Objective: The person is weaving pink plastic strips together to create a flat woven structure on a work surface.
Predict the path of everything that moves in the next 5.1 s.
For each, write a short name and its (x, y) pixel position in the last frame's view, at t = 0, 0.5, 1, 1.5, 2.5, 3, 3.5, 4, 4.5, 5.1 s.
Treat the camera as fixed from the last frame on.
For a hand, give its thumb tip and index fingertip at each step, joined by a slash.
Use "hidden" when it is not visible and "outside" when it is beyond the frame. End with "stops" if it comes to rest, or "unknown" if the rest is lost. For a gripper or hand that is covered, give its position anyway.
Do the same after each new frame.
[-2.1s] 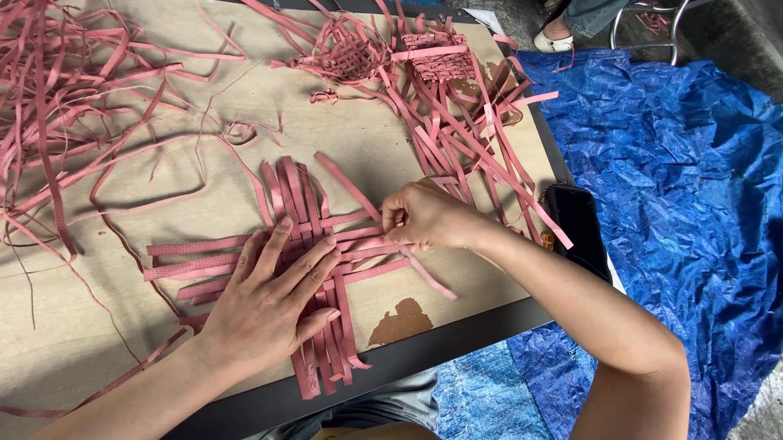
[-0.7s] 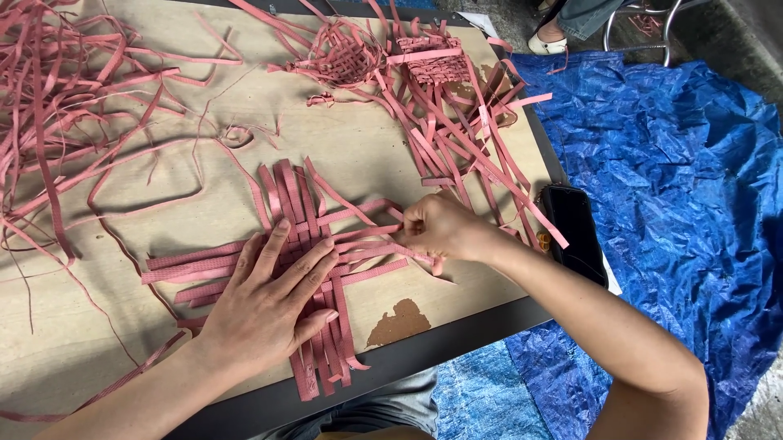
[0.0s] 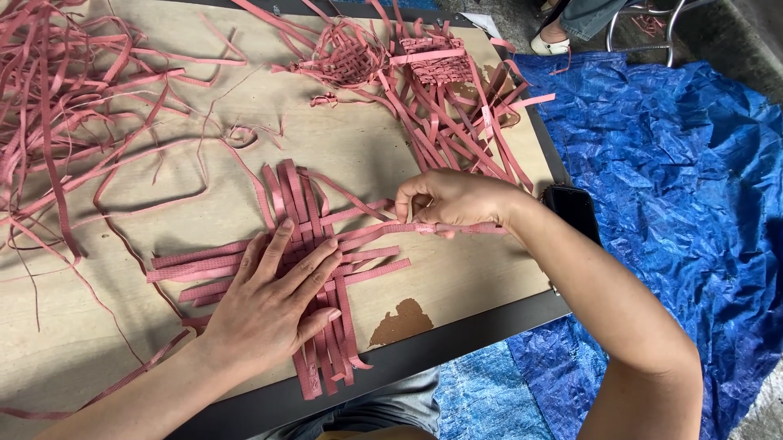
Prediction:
single pink plastic strip: (374, 214) (370, 217) (349, 227) (357, 237) (370, 240) (366, 240) (363, 240) (357, 245) (359, 243) (353, 241)
right hand: (425, 221)/(406, 227) (421, 225)/(404, 226) (402, 227)/(403, 254) (395, 260)/(378, 255) (398, 250)/(382, 241) (407, 243)/(379, 235) (406, 260)/(388, 252) (384, 282)/(366, 257) (399, 282)/(352, 257) (397, 257)/(357, 263)

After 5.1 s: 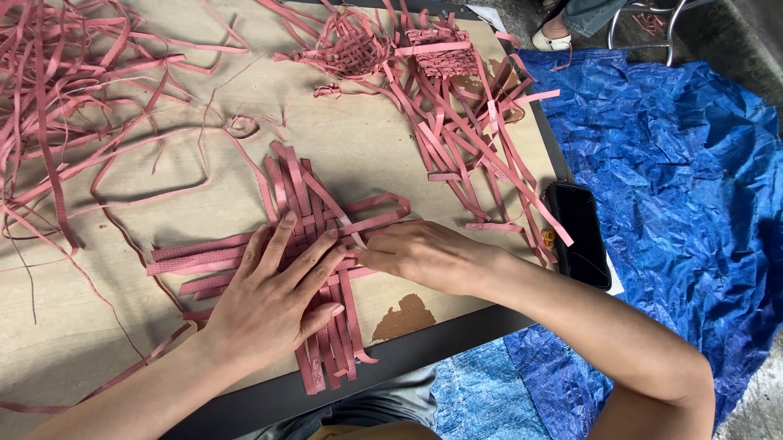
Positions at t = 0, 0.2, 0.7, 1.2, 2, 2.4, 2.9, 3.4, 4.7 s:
right hand: (399, 251)/(359, 257) (406, 249)/(362, 250) (400, 249)/(371, 246) (361, 263)/(348, 251) (380, 236)/(332, 227) (360, 267)/(329, 229) (362, 265)/(336, 220) (384, 268)/(369, 241) (376, 289)/(338, 203)

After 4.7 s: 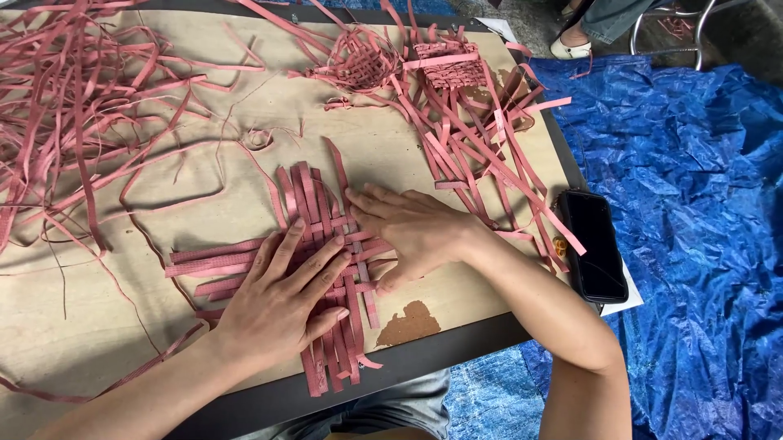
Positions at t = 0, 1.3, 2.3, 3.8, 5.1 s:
single pink plastic strip: (354, 232) (348, 238) (352, 249) (359, 250) (353, 257)
left hand: (345, 313)/(347, 254) (346, 316)/(347, 254) (346, 314)/(348, 255) (339, 307)/(354, 261) (341, 309)/(360, 270)
right hand: (382, 293)/(347, 210) (369, 280)/(339, 202) (381, 306)/(341, 218) (376, 321)/(374, 316) (368, 282)/(361, 248)

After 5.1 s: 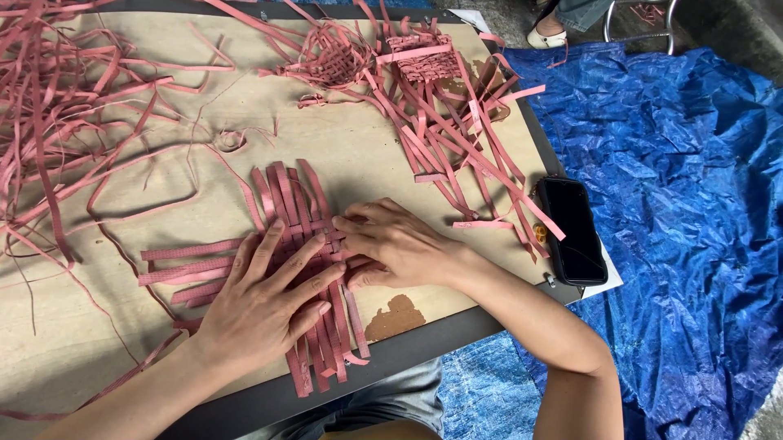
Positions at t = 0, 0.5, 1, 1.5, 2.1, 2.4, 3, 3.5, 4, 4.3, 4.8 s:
right hand: (352, 279)/(343, 245) (349, 288)/(342, 259) (344, 291)/(346, 258) (338, 257)/(359, 262) (330, 253)/(344, 250) (335, 230)/(336, 244) (350, 240)/(328, 237) (331, 244)/(331, 235) (339, 244)/(335, 234) (341, 252)/(341, 244) (343, 259)/(332, 241)

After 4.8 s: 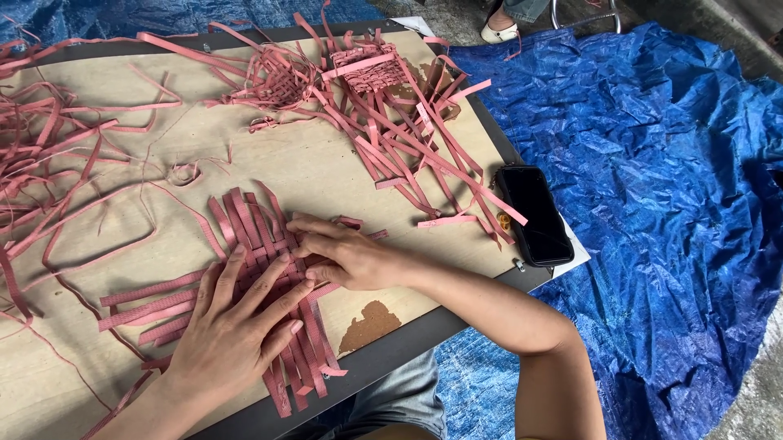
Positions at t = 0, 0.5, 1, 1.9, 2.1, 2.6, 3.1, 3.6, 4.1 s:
left hand: (298, 324)/(309, 283) (299, 322)/(307, 283) (297, 326)/(279, 276) (238, 341)/(219, 286) (207, 346)/(206, 305) (241, 340)/(230, 308) (241, 334)/(228, 308) (224, 349)/(213, 292) (240, 335)/(222, 304)
right hand: (308, 274)/(294, 257) (309, 277)/(327, 271) (311, 284)/(320, 279) (316, 307)/(284, 254) (322, 302)/(315, 280) (316, 303)/(277, 238) (317, 305)/(298, 272) (316, 303)/(284, 256) (313, 305)/(280, 237)

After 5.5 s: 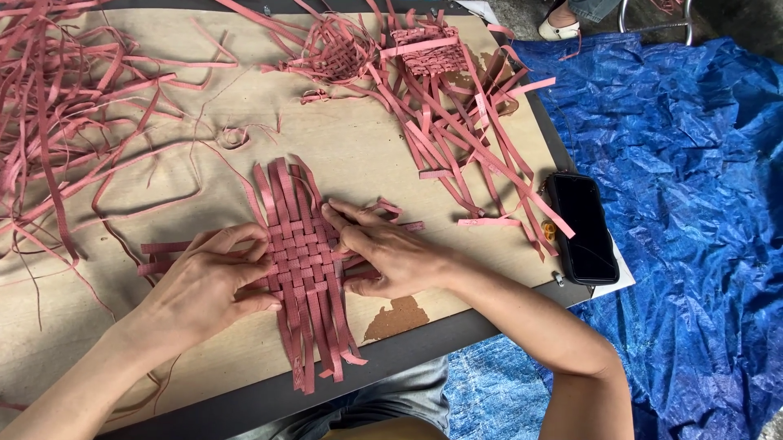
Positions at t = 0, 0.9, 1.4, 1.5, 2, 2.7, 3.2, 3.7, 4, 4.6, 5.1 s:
left hand: (275, 310)/(270, 274) (274, 288)/(265, 264) (276, 299)/(272, 264) (277, 298)/(275, 264) (263, 312)/(275, 269) (263, 313)/(267, 249) (233, 283)/(263, 254) (210, 299)/(293, 261) (278, 287)/(322, 250) (302, 281)/(319, 261) (302, 284)/(338, 249)
right hand: (348, 287)/(326, 209) (349, 271)/(349, 260) (357, 272)/(344, 252) (356, 273)/(354, 262) (351, 272)/(357, 260) (351, 274)/(353, 262) (347, 276)/(343, 257) (345, 276)/(352, 260) (345, 276)/(348, 261) (348, 277)/(334, 221) (349, 277)/(342, 244)

